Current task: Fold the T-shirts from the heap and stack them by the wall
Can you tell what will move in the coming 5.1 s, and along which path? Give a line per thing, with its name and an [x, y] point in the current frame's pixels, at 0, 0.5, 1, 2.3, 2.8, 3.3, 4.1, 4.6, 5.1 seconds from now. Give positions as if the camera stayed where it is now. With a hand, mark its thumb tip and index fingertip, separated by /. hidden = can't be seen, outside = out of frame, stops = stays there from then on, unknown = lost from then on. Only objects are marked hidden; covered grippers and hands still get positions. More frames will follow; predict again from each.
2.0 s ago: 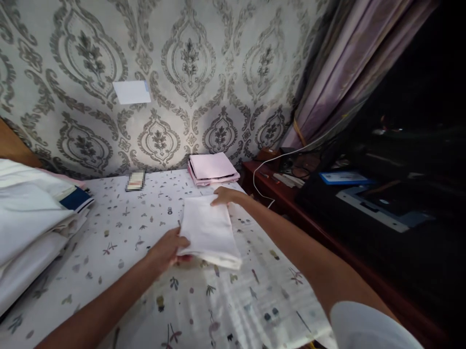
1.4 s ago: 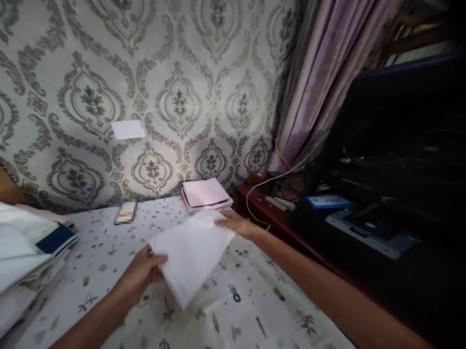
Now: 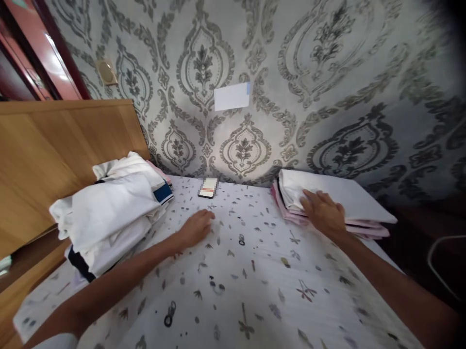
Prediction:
white T-shirt with black logo: [130, 169] [130, 169] [132, 170] [213, 270] [250, 275] [250, 289] [235, 291] [216, 305] [213, 289]
white T-shirt with black trim: hidden hidden hidden [184, 294] [171, 259] [147, 219] [123, 179] stops
left hand: [210, 229]/[215, 222] [137, 185]/[139, 180] [136, 188]/[138, 190] unknown
right hand: [303, 200]/[301, 192] [223, 211]/[217, 209] [134, 171]/[141, 175] [233, 309]/[244, 279] [298, 283]/[299, 288] [299, 308]/[300, 304] outside/[302, 324] outside/[277, 340] [274, 236]/[285, 240]

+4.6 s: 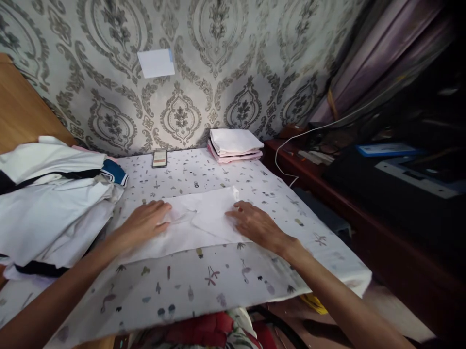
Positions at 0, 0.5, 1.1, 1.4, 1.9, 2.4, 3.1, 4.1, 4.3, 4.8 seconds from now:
white T-shirt with black logo: [193, 221] [188, 219] [188, 219] [189, 221] [189, 220] [195, 218] [193, 217] [183, 240] stops
left hand: [166, 219]/[168, 216] [146, 192]/[147, 192] [149, 191]/[142, 190] [141, 194]/[140, 186] [139, 194]/[141, 186] [214, 182]/[216, 176] [209, 211]/[208, 211] [158, 261]/[161, 263] [176, 215]/[178, 202] [160, 214]/[151, 199]
right hand: [241, 222]/[227, 217] [215, 169]/[221, 168] [216, 173]/[218, 170] [208, 168]/[207, 167] [215, 165]/[210, 156] [228, 181]/[226, 173] [220, 209]/[218, 190] [234, 280]/[232, 284] [190, 236]/[183, 233] [173, 239]/[168, 224]

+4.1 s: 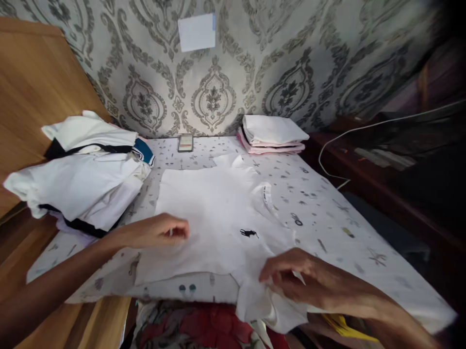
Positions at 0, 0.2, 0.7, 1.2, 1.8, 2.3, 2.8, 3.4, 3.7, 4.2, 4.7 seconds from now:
white T-shirt with black logo: [213, 228] [213, 228] [213, 228] [213, 228] [213, 228] [213, 228] [217, 225] [214, 233] [209, 234] [215, 238] [214, 240]
left hand: [184, 243]/[186, 245] [203, 201]/[204, 188] [184, 198]/[176, 182] [184, 191]/[178, 178] [193, 294]/[217, 275] [230, 297]/[248, 256] [178, 173]/[180, 171] [168, 182]/[173, 182] [164, 192]/[172, 193] [159, 187]/[165, 186] [168, 188]/[165, 187]
right hand: [269, 281]/[264, 284] [217, 224]/[209, 220] [197, 224]/[193, 209] [250, 186]/[253, 177] [259, 322]/[241, 286] [244, 236]/[239, 242] [233, 153]/[236, 153] [262, 183]/[265, 183] [268, 226]/[260, 221] [273, 226]/[264, 223] [251, 193]/[244, 194]

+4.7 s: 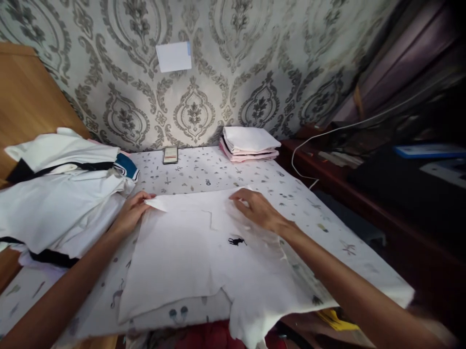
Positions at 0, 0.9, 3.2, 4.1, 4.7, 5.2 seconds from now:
white T-shirt with black logo: [202, 252] [197, 251] [194, 231] [202, 226] stops
left hand: [153, 202]/[150, 201] [148, 215]/[149, 213] [152, 230]/[151, 236] [149, 232]/[149, 227] [183, 261]/[187, 228] [143, 214]/[145, 201]
right hand: [235, 200]/[229, 201] [247, 229]/[243, 237] [275, 211]/[258, 217] [272, 239]/[270, 232] [226, 221]/[226, 201] [200, 236]/[198, 226]

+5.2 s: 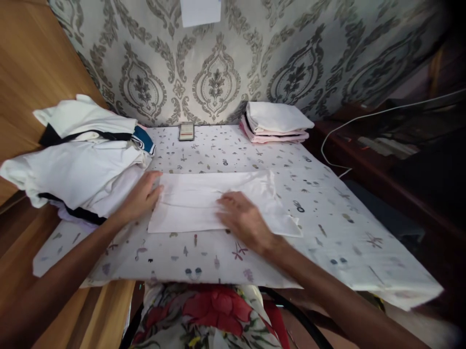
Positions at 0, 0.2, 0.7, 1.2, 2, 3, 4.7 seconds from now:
white T-shirt with black logo: [215, 202] [220, 203] [224, 199] [236, 200] [243, 201] [259, 201] [253, 200]
left hand: [163, 186]/[164, 175] [164, 176]/[163, 171] [168, 173]/[164, 170] [220, 166]/[219, 160] [238, 170]/[234, 172] [279, 163]/[270, 160] [221, 243]/[236, 229]
right hand: [218, 211]/[215, 203] [163, 240]/[167, 232] [175, 217]/[171, 217] [226, 223]/[226, 219] [245, 209]/[248, 218] [297, 215]/[282, 203] [252, 184]/[251, 173]

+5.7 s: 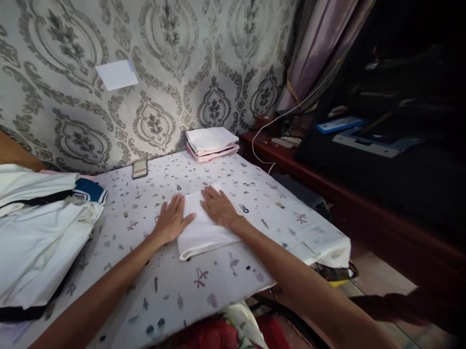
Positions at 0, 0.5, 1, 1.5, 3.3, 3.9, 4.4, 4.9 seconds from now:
white T-shirt with black logo: [205, 224] [205, 224] [206, 221] [193, 220] hidden [207, 138] stops
white T-shirt with black trim: [36, 188] [36, 188] [36, 188] [36, 188] [36, 188] [9, 187] [22, 182] [148, 199]
left hand: [195, 214]/[186, 199] [211, 265]/[213, 232] [188, 229]/[185, 225] [168, 213]/[170, 212] [182, 168]/[181, 161] [67, 200]/[73, 193] [4, 167]/[16, 168] [144, 241]/[156, 240]
right hand: [201, 202]/[202, 192] [207, 200]/[203, 192] [204, 198]/[204, 191] [212, 201]/[217, 200] unknown

